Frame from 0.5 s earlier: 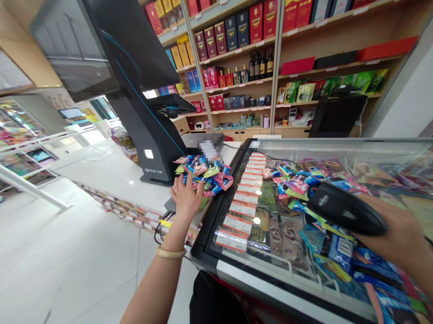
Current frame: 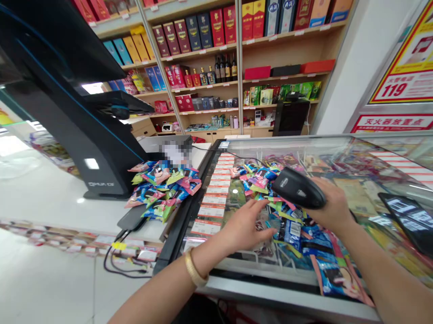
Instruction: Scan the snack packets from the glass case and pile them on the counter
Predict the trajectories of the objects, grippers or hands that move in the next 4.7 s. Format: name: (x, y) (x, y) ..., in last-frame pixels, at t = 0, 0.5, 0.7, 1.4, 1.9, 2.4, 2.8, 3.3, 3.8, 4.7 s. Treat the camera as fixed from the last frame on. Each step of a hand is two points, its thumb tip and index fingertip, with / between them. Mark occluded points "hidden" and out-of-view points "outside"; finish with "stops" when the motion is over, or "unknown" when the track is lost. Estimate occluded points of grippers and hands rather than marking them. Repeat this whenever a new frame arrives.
black barcode scanner: (298, 189) (297, 189) (297, 190) (287, 196) (292, 194) (296, 193) (308, 180) (328, 166) (321, 167) (311, 174)
blue snack packet: (290, 232) (278, 215) (243, 189) (243, 185) (233, 183) (141, 189) hidden hidden hidden hidden
pink and blue snack packet: (338, 279) (338, 279) (338, 279) (338, 279) (338, 279) (338, 279) (338, 279) (338, 279) (330, 268) (249, 256)
left hand: (276, 232)/(272, 203) (285, 226)/(273, 202) (256, 190)/(249, 183) (248, 191)/(242, 177) (239, 189)/(239, 176) (146, 197)/(152, 183) (144, 191)/(144, 181) (270, 222)/(277, 201) (331, 279)/(339, 257) (260, 246)/(261, 231)
right hand: (296, 196)/(296, 190) (297, 196)/(294, 189) (297, 197)/(294, 191) (290, 203)/(287, 197) (294, 202)/(291, 195) (299, 201)/(295, 191) (305, 189)/(309, 183) (324, 177)/(330, 171) (320, 178)/(323, 173) (309, 184)/(314, 182)

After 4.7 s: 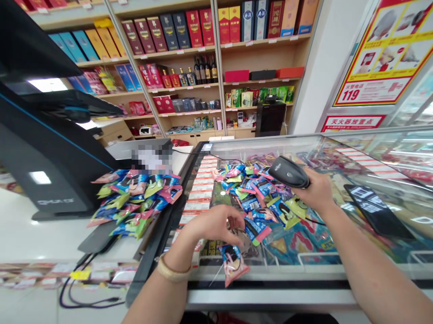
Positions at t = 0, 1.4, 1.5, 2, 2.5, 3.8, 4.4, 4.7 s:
black barcode scanner: (289, 173) (269, 195) (269, 195) (270, 195) (272, 195) (275, 187) (279, 185) (272, 200)
pink and blue snack packet: (234, 263) (224, 187) (225, 188) (225, 190) (186, 187) (187, 194) stops
pink and blue snack packet: (256, 229) (256, 229) (256, 229) (256, 229) (256, 229) (261, 235) (231, 196) (221, 190)
left hand: (245, 250)/(245, 234) (223, 179)/(235, 184) (223, 179)/(235, 188) (224, 180)/(234, 192) (200, 187)/(198, 176) (262, 241)/(272, 237) (229, 184)/(232, 190) (226, 188)/(230, 187)
right hand: (287, 182)/(292, 180) (269, 202)/(270, 198) (269, 202)/(270, 198) (269, 203)/(271, 200) (271, 201)/(273, 197) (274, 194)/(277, 192) (277, 193)/(277, 189) (274, 204)/(269, 200)

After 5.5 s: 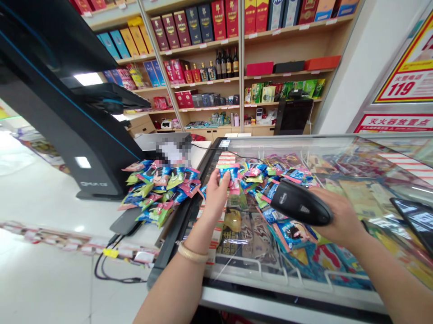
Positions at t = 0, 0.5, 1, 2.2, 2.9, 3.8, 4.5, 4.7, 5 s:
black barcode scanner: (300, 203) (310, 191) (308, 188) (298, 201) (302, 198) (303, 190) (298, 201) stops
pink and blue snack packet: (230, 178) (207, 177) (206, 184) (206, 184) hidden hidden hidden hidden hidden
green and blue snack packet: hidden hidden hidden (243, 183) (207, 169) hidden hidden hidden hidden
pink and blue snack packet: hidden hidden hidden hidden hidden (257, 175) (238, 174) (241, 174) (245, 176)
left hand: (228, 171)/(228, 170) (208, 181)/(203, 168) (243, 195)/(252, 187) (242, 185)/(239, 165) (205, 177)/(207, 159) (258, 180)/(254, 166) (236, 177)/(232, 162) unknown
right hand: (302, 209)/(298, 204) (309, 198)/(309, 196) (306, 196)/(309, 196) (304, 207)/(300, 204) (302, 205)/(300, 200) (304, 197)/(305, 195) (299, 207)/(300, 206) stops

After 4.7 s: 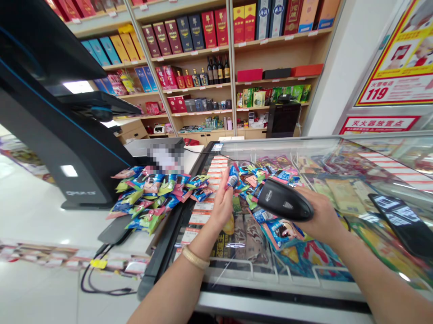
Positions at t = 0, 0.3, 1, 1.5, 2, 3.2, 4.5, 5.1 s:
black barcode scanner: (284, 201) (285, 199) (290, 196) (290, 192) (286, 192) (282, 198) (284, 191) (286, 185)
pink and blue snack packet: (232, 178) (236, 179) (206, 188) hidden hidden hidden hidden hidden
pink and blue snack packet: hidden hidden hidden hidden (235, 176) (236, 174) (196, 190) hidden
right hand: (284, 207)/(286, 207) (285, 207)/(287, 208) (290, 205)/(290, 204) (289, 201)/(289, 199) (285, 201)/(286, 198) (285, 205)/(284, 203) (287, 201)/(287, 199) (288, 195)/(287, 188)

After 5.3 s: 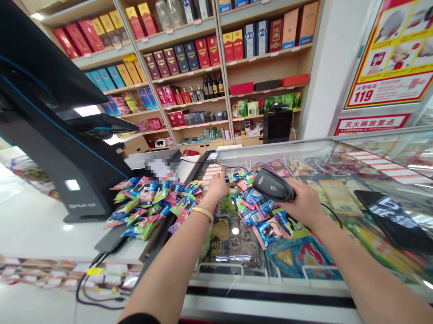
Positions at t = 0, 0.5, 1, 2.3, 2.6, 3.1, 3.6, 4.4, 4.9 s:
black barcode scanner: (273, 185) (272, 186) (266, 197) (267, 194) (275, 186) (274, 185) (274, 185) (266, 196) (269, 194)
blue snack packet: (229, 178) (229, 187) (221, 186) (179, 188) hidden hidden hidden hidden hidden
green and blue snack packet: hidden hidden hidden hidden hidden (241, 176) (236, 179) (225, 186) (225, 187)
left hand: (225, 186)/(225, 173) (227, 193)/(229, 186) (231, 192)/(224, 177) (183, 199)/(184, 185) (198, 190)/(197, 178) (239, 180)/(240, 172) unknown
right hand: (275, 195)/(274, 186) (275, 196)/(275, 189) (270, 205)/(266, 198) (273, 203)/(267, 194) (276, 197)/(274, 188) (275, 194)/(276, 186) (274, 195)/(275, 186) (269, 205)/(266, 197) (272, 203)/(271, 200)

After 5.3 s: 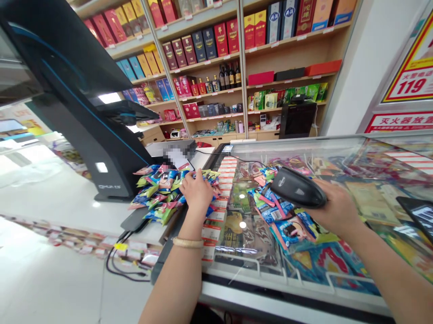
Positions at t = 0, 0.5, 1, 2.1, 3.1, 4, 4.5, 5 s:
black barcode scanner: (298, 187) (312, 174) (306, 173) (294, 190) (286, 198) (301, 186) (303, 181) (301, 182)
pink and blue snack packet: hidden hidden (271, 169) (242, 178) (243, 187) hidden hidden hidden
left hand: (205, 180)/(201, 170) (247, 175)/(246, 162) (273, 176)/(274, 168) (235, 172)/(236, 173) (237, 170)/(248, 178) (211, 174)/(202, 165) (270, 197)/(268, 177) (286, 214)/(289, 196)
right hand: (299, 199)/(296, 192) (309, 186)/(313, 177) (305, 186)/(310, 181) (296, 200)/(295, 195) (292, 206)/(291, 202) (303, 196)/(303, 191) (304, 191)/(304, 184) (302, 192)/(302, 185)

